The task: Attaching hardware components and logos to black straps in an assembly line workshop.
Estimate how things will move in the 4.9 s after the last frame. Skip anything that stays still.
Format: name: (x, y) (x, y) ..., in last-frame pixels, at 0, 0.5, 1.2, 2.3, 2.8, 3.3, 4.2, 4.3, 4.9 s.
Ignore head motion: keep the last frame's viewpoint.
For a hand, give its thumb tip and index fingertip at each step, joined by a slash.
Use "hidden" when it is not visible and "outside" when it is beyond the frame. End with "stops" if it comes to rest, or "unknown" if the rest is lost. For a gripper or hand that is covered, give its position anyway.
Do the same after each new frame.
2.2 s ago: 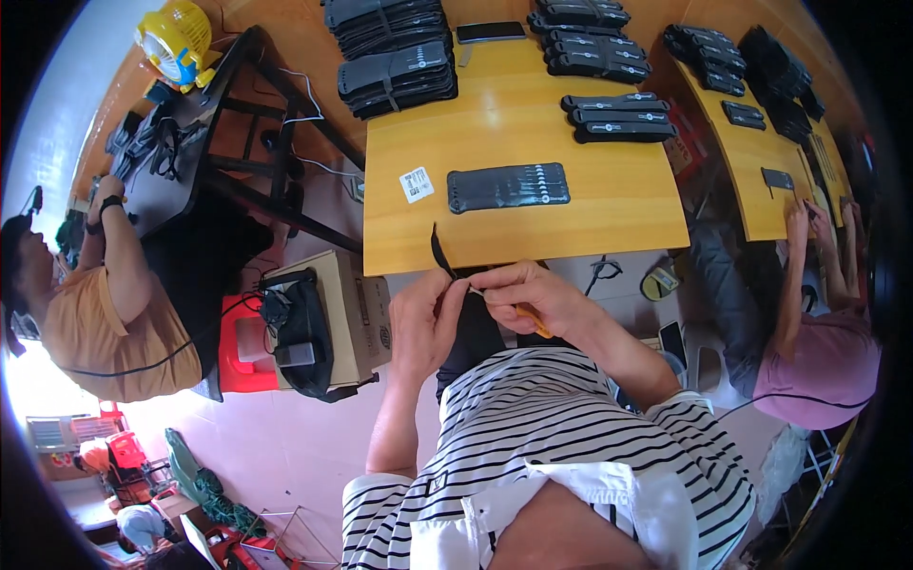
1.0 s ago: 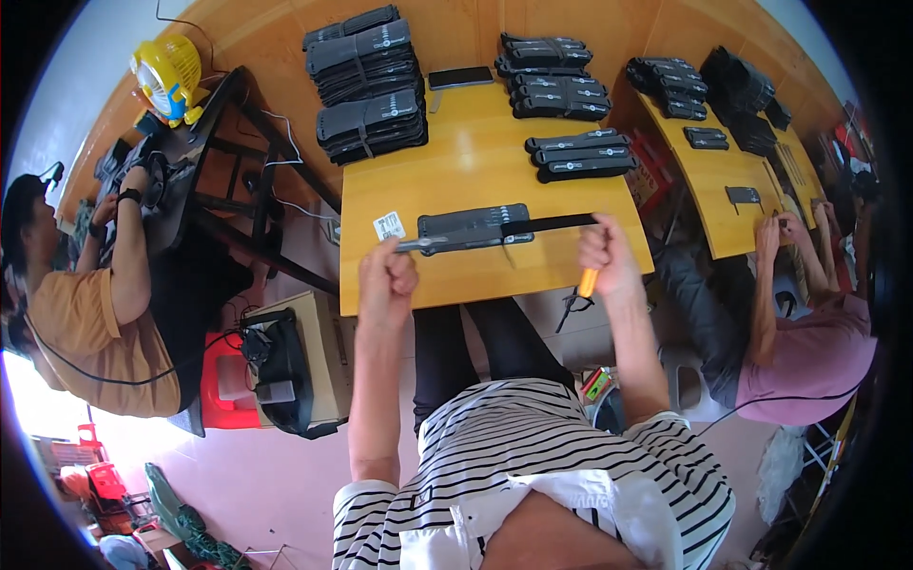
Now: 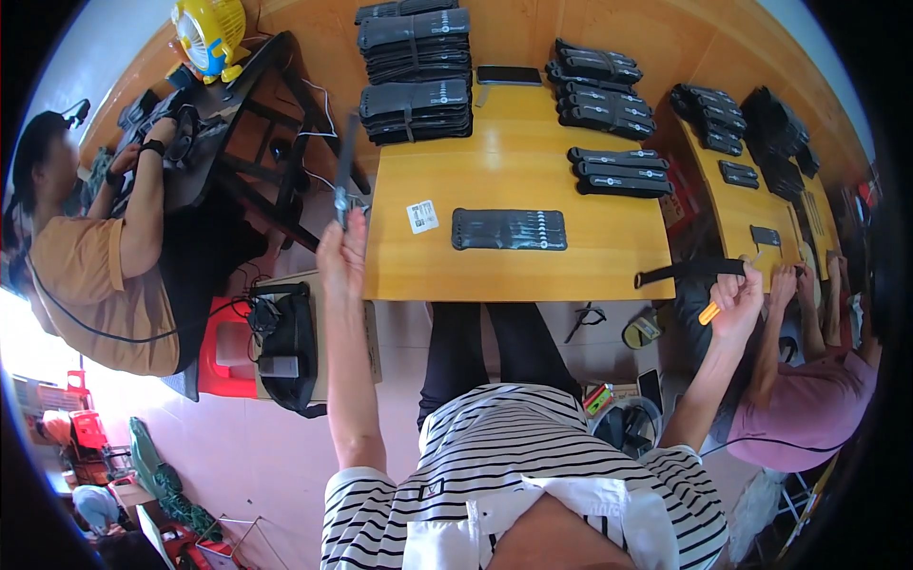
yellow-handled screwdriver: (712, 309) (712, 312) (600, 330) (584, 255) (583, 254) stops
black strap with white logo: (692, 268) (680, 259) (500, 299) (511, 249) stops
black strap with white logo: (345, 171) (394, 227) stops
left hand: (336, 223)/(344, 217) (378, 265)/(372, 264) (485, 283)/(505, 283) (453, 245)/(453, 244) stops
right hand: (749, 261)/(743, 268) (715, 266)/(714, 280) (580, 310)/(570, 308) (564, 253)/(566, 259) stops

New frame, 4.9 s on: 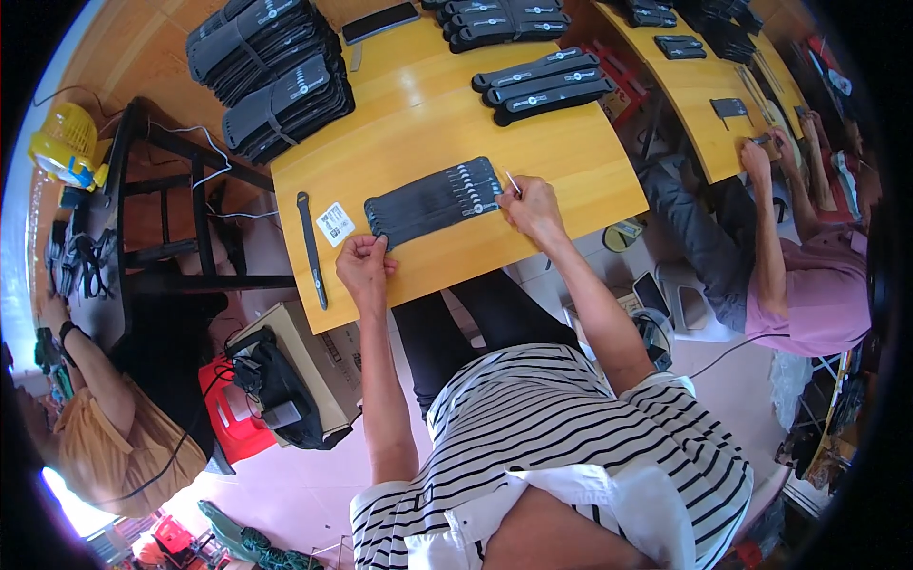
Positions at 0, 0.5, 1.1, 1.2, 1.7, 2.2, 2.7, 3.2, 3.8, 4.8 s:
yellow-handled screwdriver: (518, 192) (514, 188) (497, 198) (491, 196) (479, 235) (463, 281) (444, 337) (535, 279) (531, 202) (523, 196)
black strap with white logo: (311, 249) (311, 249) (311, 249) (311, 249) (310, 237) (310, 272) (395, 287) (429, 275) (443, 230) (441, 226)
left hand: (382, 236)/(378, 241) (381, 233)/(374, 240) (405, 243)/(377, 220) (429, 243)/(392, 210) (343, 250)/(315, 240) (315, 271)/(311, 270) (403, 291)/(398, 268) (373, 288)/(375, 274) (386, 242)/(384, 241) (385, 236)/(380, 241)
right hand: (502, 196)/(510, 203) (497, 195)/(507, 199) (498, 197)/(497, 179) (493, 201)/(489, 179) (521, 208)/(517, 187) (520, 220)/(518, 205) (439, 329)/(430, 318) (499, 258)/(497, 256) (504, 205)/(508, 210) (501, 202)/(510, 205)

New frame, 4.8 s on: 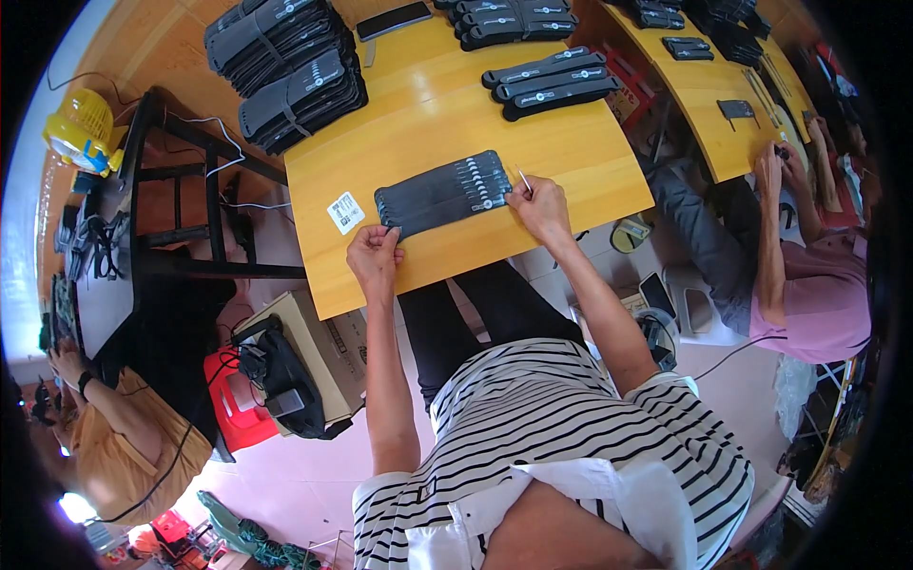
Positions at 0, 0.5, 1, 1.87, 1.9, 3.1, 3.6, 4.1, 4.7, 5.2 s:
yellow-handled screwdriver: (531, 191) (528, 188) (524, 189) (533, 185) (536, 180) (517, 177) (546, 142) (544, 154) (547, 155) (558, 161)
sheet of overlapping black straps: (442, 194) (442, 194) (442, 194) (442, 194) (442, 194) (442, 194) (443, 195) (443, 194) (466, 186) (455, 200)
left hand: (395, 227)/(390, 232) (394, 227)/(389, 232) (392, 228)/(387, 233) (375, 226)/(366, 225) (367, 224)/(358, 222) (433, 197)/(398, 171) (378, 191)/(364, 200) (379, 183)/(373, 198) (424, 164)/(415, 183) (297, 222)/(313, 239)
right hand: (509, 196)/(518, 200) (509, 196)/(517, 198) (507, 196)/(516, 199) (514, 188)/(520, 191) (515, 183)/(521, 186) (463, 155)/(462, 142) (557, 159)/(552, 134) (552, 162)/(549, 145) stops

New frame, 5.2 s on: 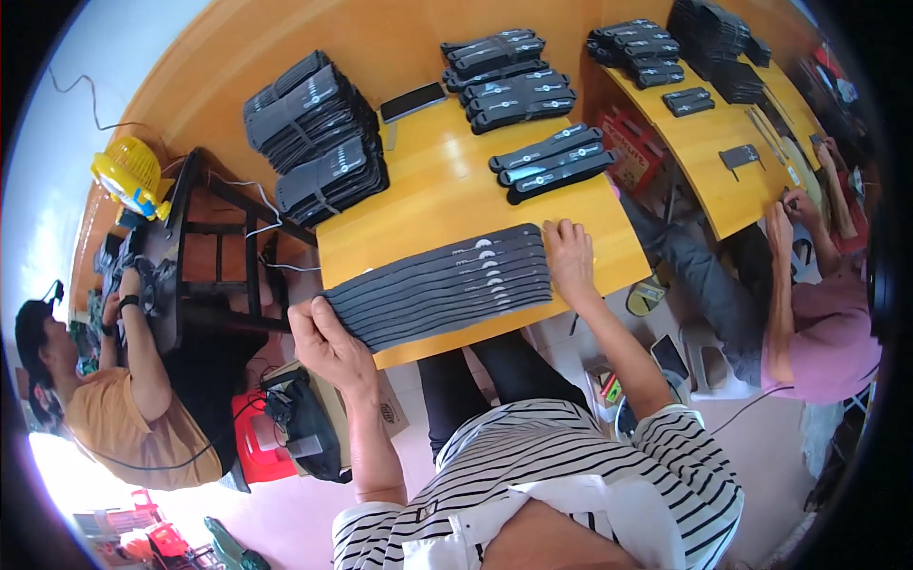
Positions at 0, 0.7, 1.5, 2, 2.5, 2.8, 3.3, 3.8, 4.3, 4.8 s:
sheet of overlapping black straps: (439, 289) (416, 312) (395, 306) (360, 249) stops
left hand: (319, 300)/(332, 313) (335, 327)/(357, 329) (347, 325)/(357, 321) (324, 296)/(330, 267) (363, 257)/(331, 244) (369, 252)/(333, 236) (371, 225)/(350, 211) (491, 170)/(471, 157) (521, 173)/(511, 174) (523, 164)/(523, 168)
right hand: (556, 242)/(551, 224) (464, 259)/(453, 273) (442, 275)/(436, 279) (426, 235)/(399, 232) (384, 253)/(378, 225) (388, 250)/(383, 220) (538, 218)/(536, 203) (586, 136)/(615, 134) (576, 139)/(585, 123) (565, 112)/(590, 93)

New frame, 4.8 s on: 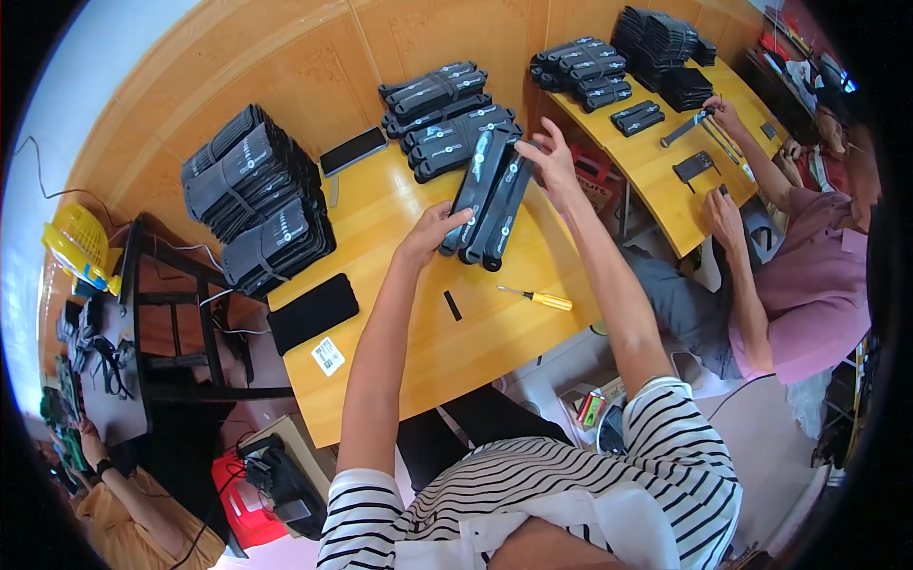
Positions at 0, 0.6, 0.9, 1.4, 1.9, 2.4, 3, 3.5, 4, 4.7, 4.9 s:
yellow-handled screwdriver: (538, 296) (538, 296) (538, 296) (538, 296) (538, 296) (538, 296) (538, 296) (526, 296) (518, 315) (438, 419) (438, 417)
bunch of black strap stacks: (488, 198) (515, 183) (531, 191) (532, 205) (497, 212) (488, 220) stops
narrow stack of black straps: hidden hidden (496, 166) (428, 141) (413, 293) (423, 390) (413, 375) (365, 413) (365, 403) (349, 407) (344, 407)
left hand: (472, 214)/(471, 216) (502, 207)/(496, 195) (501, 200)/(496, 202) (431, 179)/(430, 193) (395, 310)/(428, 313) (396, 414)/(399, 403) (413, 409)/(398, 382) (379, 416)/(397, 406) (406, 412)/(403, 395) (388, 411)/(387, 397) (392, 411)/(387, 396)
right hand: (511, 153)/(535, 127) (514, 202)/(522, 179) (528, 203)/(528, 186) (529, 206)/(532, 194) (505, 211)/(506, 218) (482, 321)/(477, 286) (468, 409)/(456, 392) (523, 314)/(527, 299) (514, 327)/(505, 317) (455, 424)/(424, 412) (454, 422)/(423, 410)

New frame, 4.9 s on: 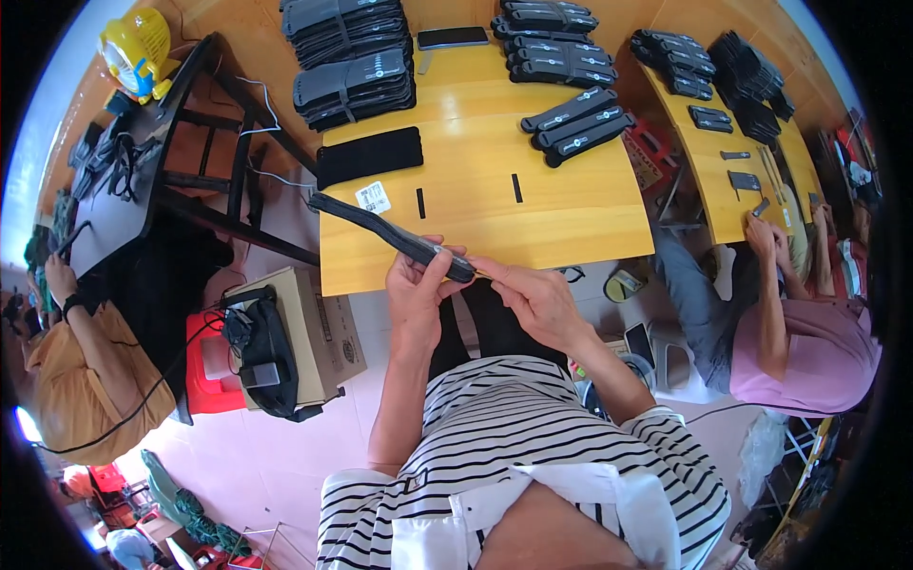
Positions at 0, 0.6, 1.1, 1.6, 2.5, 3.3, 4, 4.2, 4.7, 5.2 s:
yellow-handled screwdriver: (485, 278) (493, 271) (492, 273) (490, 273) (493, 265) (522, 291) (547, 315) (541, 304) (524, 276) (559, 275)
narrow stack of black straps: (392, 235) (395, 237) (393, 236) (392, 236) (388, 262) (446, 233) (474, 227) (463, 227) (468, 241) (513, 247)
left hand: (445, 250)/(441, 239) (457, 254)/(445, 237) (457, 254)/(443, 237) (456, 253)/(442, 238) (466, 261)/(452, 243) (472, 254)/(482, 255) (484, 281)/(497, 292) (477, 275)/(494, 286) (476, 282)/(490, 297) (491, 291)/(500, 307)
right hand: (503, 286)/(480, 259) (503, 278)/(485, 252) (501, 285)/(485, 255) (499, 286)/(482, 258) (492, 274)/(479, 250) (514, 292)/(489, 265) (515, 287)/(493, 266) (506, 294)/(487, 268) (515, 282)/(515, 272) (543, 234)/(554, 251)

